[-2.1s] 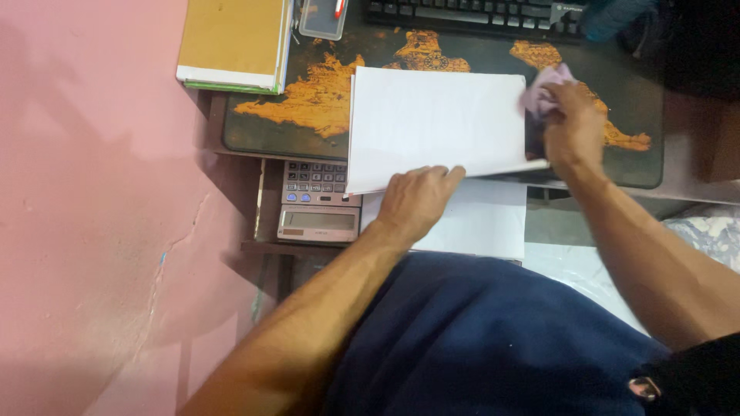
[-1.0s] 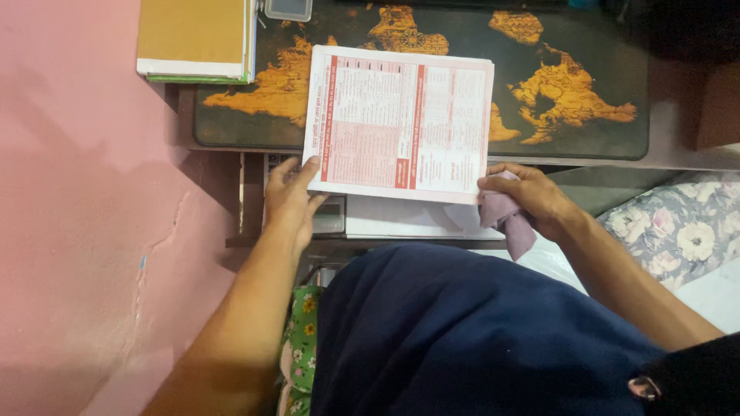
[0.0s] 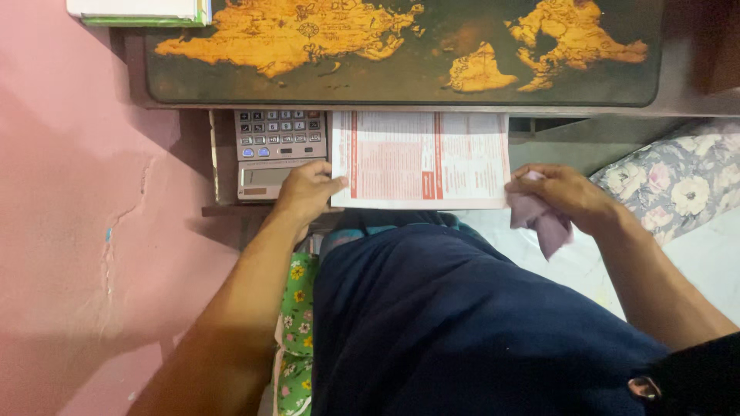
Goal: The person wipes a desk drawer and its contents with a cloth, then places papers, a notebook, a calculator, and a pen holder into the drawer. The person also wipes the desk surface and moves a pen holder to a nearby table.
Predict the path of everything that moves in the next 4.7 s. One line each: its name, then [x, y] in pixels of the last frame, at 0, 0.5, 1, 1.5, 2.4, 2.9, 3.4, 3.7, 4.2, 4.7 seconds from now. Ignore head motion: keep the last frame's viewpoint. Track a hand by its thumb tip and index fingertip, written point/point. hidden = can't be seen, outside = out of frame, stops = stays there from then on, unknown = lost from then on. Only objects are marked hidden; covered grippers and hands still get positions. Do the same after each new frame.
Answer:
lilac cloth: [539, 215] [520, 204] [517, 204] [502, 201] [500, 200] [504, 208] [494, 201] [492, 189] [492, 155] [435, 121]
dark wooden desk drawer: [358, 168] [358, 168] [361, 153] [357, 161] [359, 156] [365, 158] [366, 154] [363, 150] [358, 135] hidden
left hand: [346, 180]/[346, 178] [350, 176]/[334, 171] [244, 167]/[214, 167] [265, 168]/[237, 159] [258, 169]/[229, 150] [238, 172]/[240, 179] [247, 170]/[244, 171] [246, 156]/[245, 159] [260, 135]/[217, 136] [263, 152]/[268, 164]
right hand: [517, 181]/[506, 190] [500, 176]/[515, 163] [520, 206]/[506, 184] [507, 186]/[509, 180] [497, 182]/[498, 183] [510, 202]/[501, 205] [493, 178]/[486, 183] [495, 160]/[487, 167] [513, 130]/[503, 141] [572, 88]/[540, 108]

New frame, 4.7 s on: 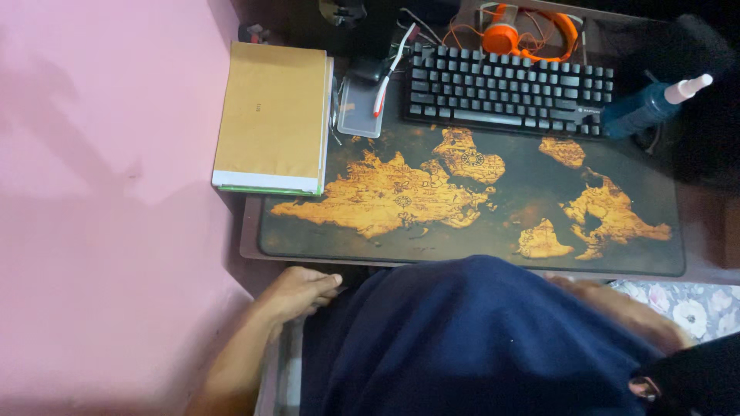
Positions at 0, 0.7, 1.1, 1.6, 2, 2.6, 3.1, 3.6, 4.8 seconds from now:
lilac cloth: [482, 255] [400, 206] [552, 167] [679, 160] [493, 218] [467, 177] [556, 219] [532, 228] [472, 179]
stack of notebooks with tan cover: [274, 118] [274, 118] [274, 118] [274, 118] [274, 118] [277, 110] [483, 141] [484, 175] [355, 154]
left hand: [336, 277]/[335, 286] [376, 152]/[365, 141] [429, 120]/[419, 101] [413, 164]/[404, 143] [257, 171]/[255, 174] [270, 149]/[210, 139] [416, 195]/[401, 135] [439, 185]/[416, 145] [331, 228]/[315, 208]
right hand: [597, 240]/[569, 250] [414, 222]/[394, 210] [552, 193]/[554, 159] [664, 167]/[676, 145] [512, 241]/[499, 222] [487, 187]/[473, 171] [547, 177]/[531, 178] [526, 205]/[520, 200] [439, 158]/[436, 120]

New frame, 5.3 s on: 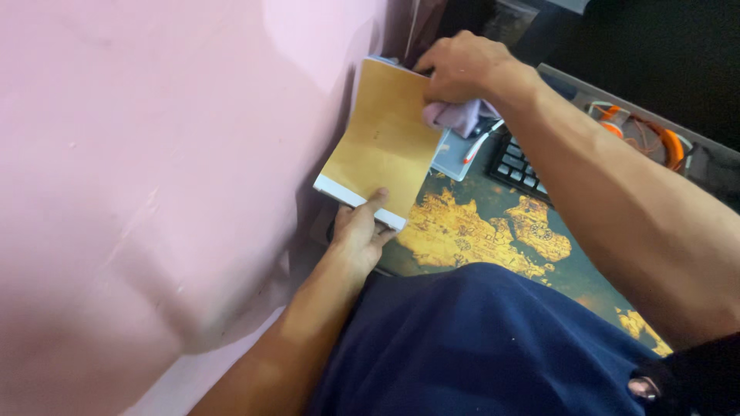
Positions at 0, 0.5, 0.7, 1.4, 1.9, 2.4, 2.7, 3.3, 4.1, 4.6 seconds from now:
lilac cloth: [460, 116] [503, 214] [481, 237] [452, 210] [499, 232] [487, 240] [679, 335] [598, 255] [690, 381] [704, 366]
left hand: [383, 190]/[376, 183] [381, 171]/[371, 167] [385, 165]/[382, 164] [424, 178]/[416, 178] [432, 137]/[433, 136] [463, 168]/[467, 135] [509, 260]/[525, 227] [514, 293]/[526, 241] [606, 325]/[619, 285] [640, 336]/[658, 297]
right hand: [430, 94]/[420, 67] [486, 175]/[481, 165] [468, 202]/[461, 182] [444, 181]/[442, 146] [500, 238]/[514, 217] [478, 268]/[474, 240] [661, 331]/[655, 323] [592, 284]/[594, 251] outside/[683, 386] [696, 397]/[701, 361]

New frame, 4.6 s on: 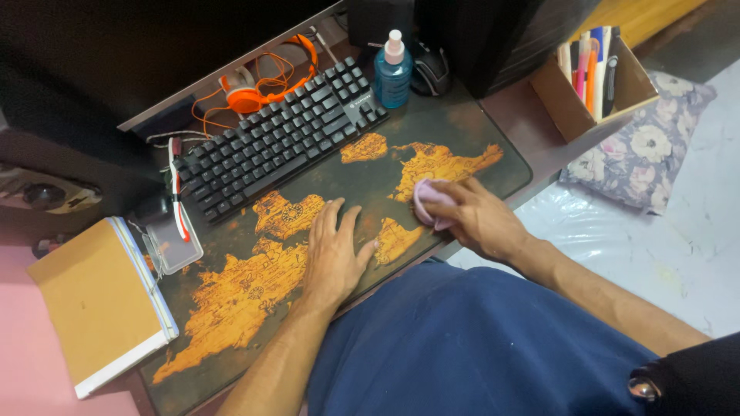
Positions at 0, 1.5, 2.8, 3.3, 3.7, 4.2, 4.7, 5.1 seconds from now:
lilac cloth: [434, 203] [365, 165] [398, 169] [398, 169] [398, 169] [398, 169] [398, 169] hidden
cardboard pen holder with pens: [593, 83] [593, 83] [575, 110] [590, 113] [545, 131] [507, 169] [611, 164] outside
left hand: [376, 245]/[355, 206] [368, 200]/[357, 173] [577, 111]/[529, 106] [600, 102]/[556, 107] [562, 128]/[515, 123] [504, 157]/[478, 148] [645, 142]/[575, 119] outside
right hand: [453, 228]/[427, 206] [429, 204]/[427, 196] [635, 117]/[634, 97] [657, 119]/[651, 98] [626, 129]/[611, 126] [580, 159]/[544, 160] [701, 167]/[661, 157] outside

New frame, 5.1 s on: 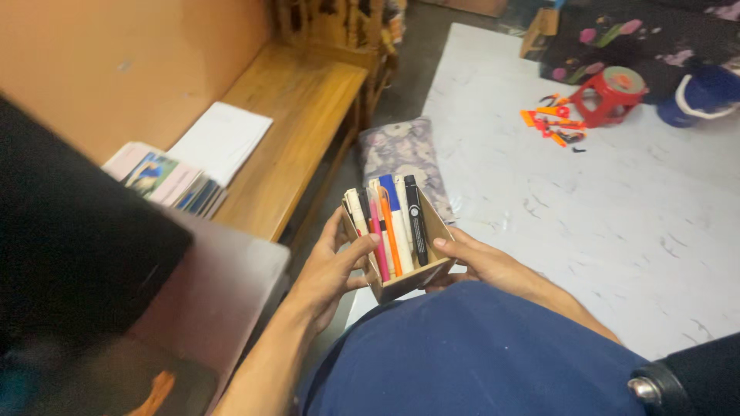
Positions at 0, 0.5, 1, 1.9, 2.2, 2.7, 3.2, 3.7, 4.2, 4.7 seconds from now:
cardboard pen holder with pens: [395, 238] [550, 131] [569, 57] outside outside outside outside outside outside outside
left hand: [377, 238]/[350, 205] [522, 130]/[488, 117] [550, 56]/[524, 58] outside outside outside outside outside outside outside
right hand: [437, 238]/[422, 228] [573, 155]/[557, 156] [588, 97]/[577, 106] outside/[677, 8] outside outside outside outside outside outside

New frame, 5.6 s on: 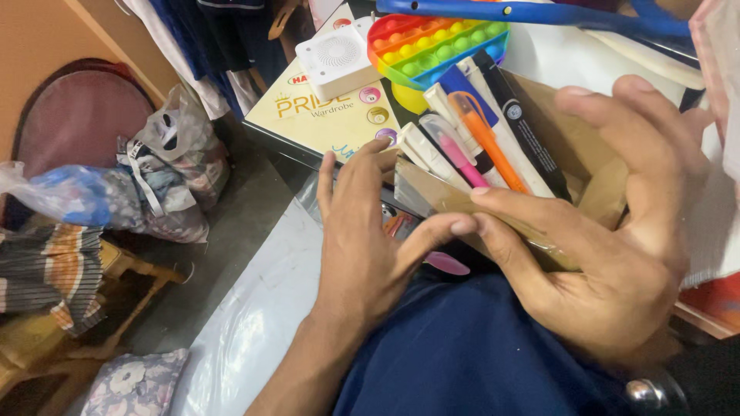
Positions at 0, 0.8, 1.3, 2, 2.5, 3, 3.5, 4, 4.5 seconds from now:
cardboard pen holder with pens: [515, 162] [536, 132] [536, 132] hidden hidden hidden hidden hidden hidden
left hand: [469, 224]/[399, 155] [478, 225]/[415, 152] [480, 186]/[434, 124] [267, 226]/[236, 215] outside unknown
right hand: [476, 222]/[493, 195] [507, 177]/[538, 136] [561, 141]/[521, 137] [345, 104]/[314, 110] outside unknown

